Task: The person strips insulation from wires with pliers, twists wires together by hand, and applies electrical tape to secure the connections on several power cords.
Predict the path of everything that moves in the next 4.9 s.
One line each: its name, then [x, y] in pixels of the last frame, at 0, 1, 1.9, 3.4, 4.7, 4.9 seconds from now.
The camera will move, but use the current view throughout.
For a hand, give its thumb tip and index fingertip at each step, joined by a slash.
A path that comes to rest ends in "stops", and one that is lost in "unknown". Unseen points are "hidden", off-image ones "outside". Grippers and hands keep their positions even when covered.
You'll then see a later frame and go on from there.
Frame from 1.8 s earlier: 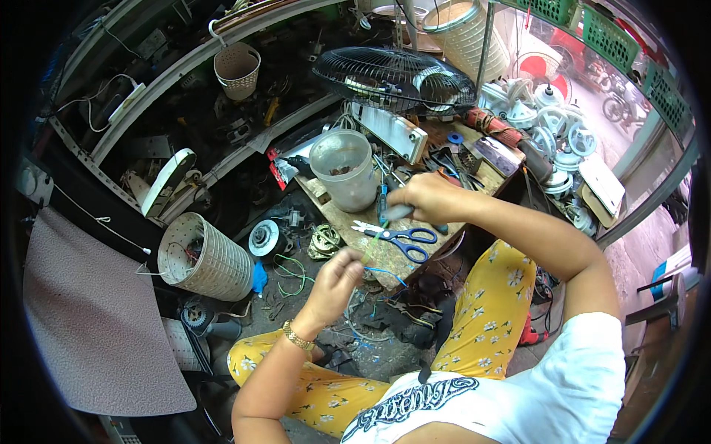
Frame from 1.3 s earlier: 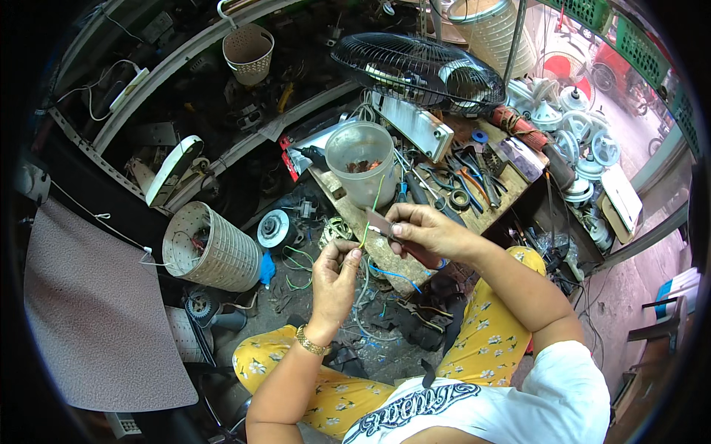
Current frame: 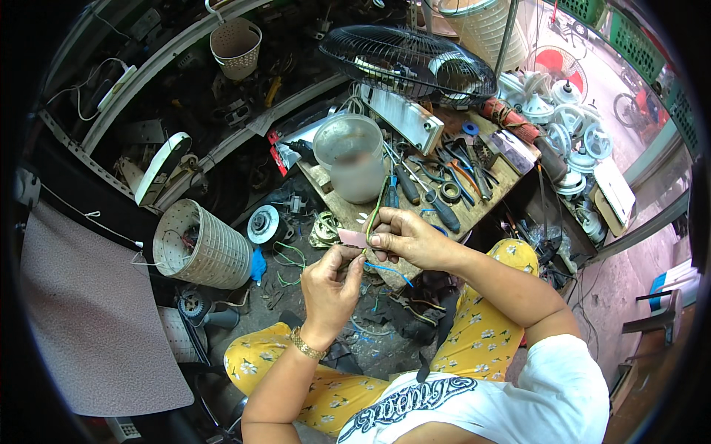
red-handled knife: [372, 243] [384, 231] [385, 233] [388, 232] [398, 213] [396, 215]
short green-yellow wire: [371, 220] [377, 228] [376, 230] [376, 239] stops
left hand: [360, 259]/[358, 257] [365, 265]/[365, 269] [361, 266]/[358, 275] [363, 274]/[359, 281] [364, 278]/[358, 287] [367, 279]/[362, 287]
right hand: [368, 238]/[366, 239] [380, 226]/[377, 226] [382, 234]/[370, 225] [386, 231]/[382, 231] [395, 214]/[386, 203] [393, 214]/[386, 209]

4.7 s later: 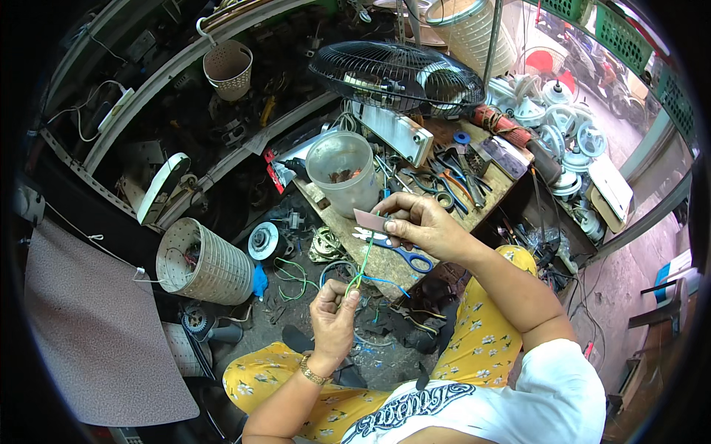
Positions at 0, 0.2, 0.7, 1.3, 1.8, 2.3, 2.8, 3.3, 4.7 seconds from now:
red-handled knife: [387, 226] [384, 229] [396, 217] [374, 243] [390, 229] [399, 238] [365, 261] [365, 262] [371, 268]
short green-yellow wire: [368, 251] [371, 252] [372, 253] [366, 238] [380, 226] [375, 222] [366, 217] [368, 218] [380, 226]
left hand: [358, 290]/[352, 299] [361, 291]/[356, 298] [359, 292]/[354, 301] [356, 276]/[358, 277] [362, 275]/[365, 276] [354, 264]/[357, 266] [356, 263]/[357, 261] [360, 265]/[362, 259] [361, 275]/[365, 268]
right hand: [383, 227]/[376, 218] [382, 228]/[376, 223] [397, 208]/[388, 208] [373, 243]/[368, 241] [369, 246]/[370, 231] [378, 233]/[374, 219] [364, 264]/[359, 256] [363, 263]/[360, 253] [371, 268]/[367, 265]

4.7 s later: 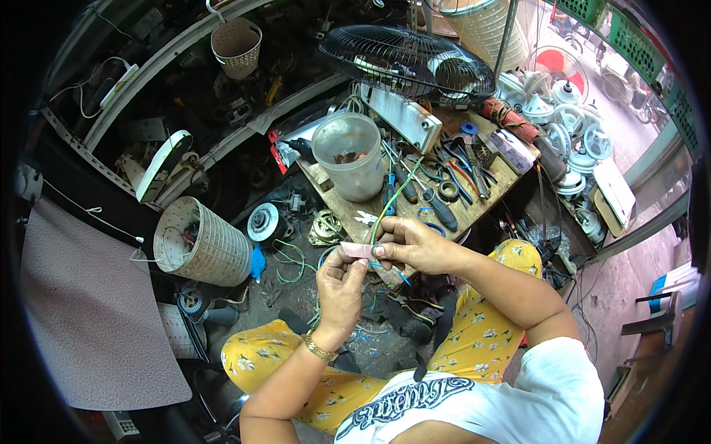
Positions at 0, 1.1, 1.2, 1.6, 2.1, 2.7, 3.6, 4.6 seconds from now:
red-handled knife: [374, 252] [378, 242] [378, 240] [385, 227] [409, 228] [388, 230] [390, 227] [395, 228]
left hand: [364, 259]/[368, 251] [363, 260]/[361, 263] [364, 260]/[363, 263] [367, 264]/[364, 267] [356, 262]/[355, 268] [368, 265]/[368, 268] [369, 266]/[364, 270] [378, 264]/[377, 268]
right hand: [375, 252]/[370, 248] [376, 241]/[374, 240] [378, 237]/[375, 238] [381, 225]/[379, 227] [396, 212]/[388, 197] [385, 227]/[379, 227] [392, 222]/[383, 218] [393, 226]/[387, 224]

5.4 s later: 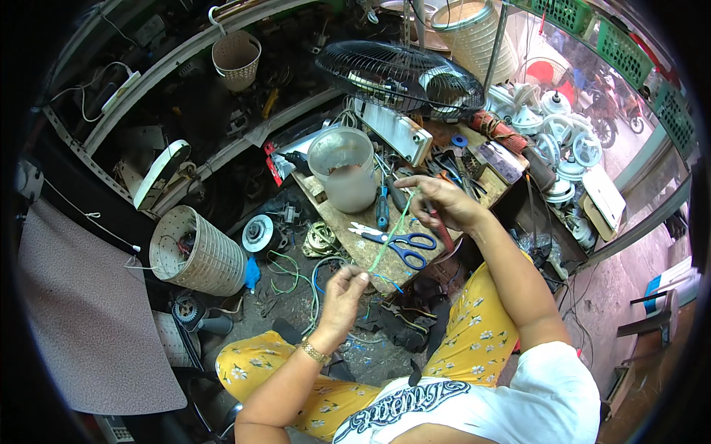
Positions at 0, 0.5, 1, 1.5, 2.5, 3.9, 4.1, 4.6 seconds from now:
short green-yellow wire: [391, 235] [360, 254] [363, 234] [404, 210] [319, 253] [346, 242] [361, 251] [381, 257]
left hand: [363, 273]/[367, 276] [352, 257]/[349, 258] [358, 240]/[352, 243] [402, 254]/[393, 260] [321, 264]/[317, 284] [343, 246]/[356, 257] [357, 252]/[366, 267] [374, 260]/[386, 268]
right hand: [419, 188]/[403, 193] [364, 249]/[361, 247] [368, 234]/[369, 238] [405, 176]/[403, 179] [422, 221]/[407, 242] [373, 272]/[377, 261] [384, 242]/[372, 228] [381, 247]/[389, 249]

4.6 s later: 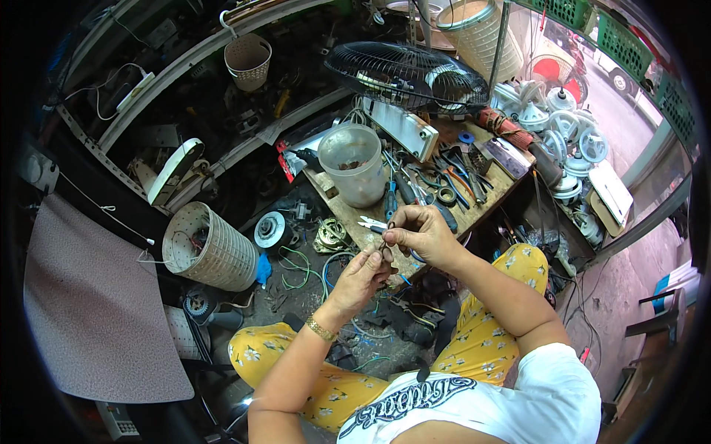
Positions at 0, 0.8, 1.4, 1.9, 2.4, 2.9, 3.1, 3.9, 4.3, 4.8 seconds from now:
short green-yellow wire: [386, 246] [366, 236] [344, 231] [371, 247] [368, 250] [379, 260] [385, 263] [392, 250] [408, 255] [425, 229]
left hand: [379, 250]/[391, 257] [353, 232]/[364, 239] [356, 236]/[350, 225] [385, 272]/[375, 223] [373, 263]/[376, 241] [375, 265]/[380, 269] [373, 263]/[373, 261] [384, 249]/[376, 271] [402, 260]/[397, 275] [408, 214]/[413, 215]
right hand: [386, 236]/[393, 238] [378, 243]/[386, 245] [392, 242]/[385, 219] [392, 259]/[381, 248] [388, 267]/[382, 259] [402, 260]/[401, 253] [395, 263]/[401, 269] [413, 246]/[392, 230] [414, 252]/[417, 244] [435, 220]/[455, 250]

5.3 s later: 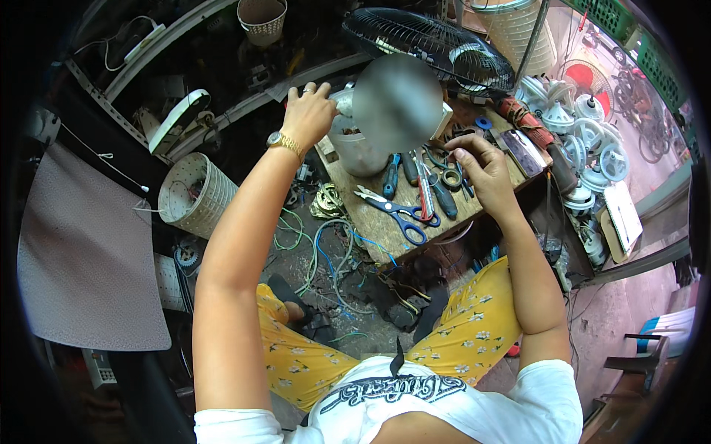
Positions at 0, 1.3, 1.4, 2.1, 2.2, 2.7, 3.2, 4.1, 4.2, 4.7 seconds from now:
red-handled knife: [425, 194] [440, 183] [442, 180] [373, 224] [368, 227] [474, 195] [597, 186] [482, 162] [473, 168] [390, 224]
long green-yellow wire: [291, 230] [299, 233] [300, 233] [353, 274] [354, 275] [333, 257] [331, 222] [368, 213] [357, 217] [348, 276]
left hand: [335, 109]/[332, 102] [324, 267]/[314, 262] [325, 267]/[315, 264] [353, 240]/[357, 233] [352, 247]/[357, 241] [179, 226]/[188, 229] [186, 246]/[183, 249] [323, 234]/[332, 238] [314, 237]/[320, 242] [355, 260]/[367, 253]
right hand: [460, 150]/[451, 148] [444, 178]/[448, 157] [446, 175]/[450, 156] [355, 232]/[358, 225] [354, 234]/[359, 229] [456, 201]/[456, 194] [575, 197]/[574, 199] [469, 192]/[462, 191] [460, 189]/[452, 186] [397, 240]/[390, 235]

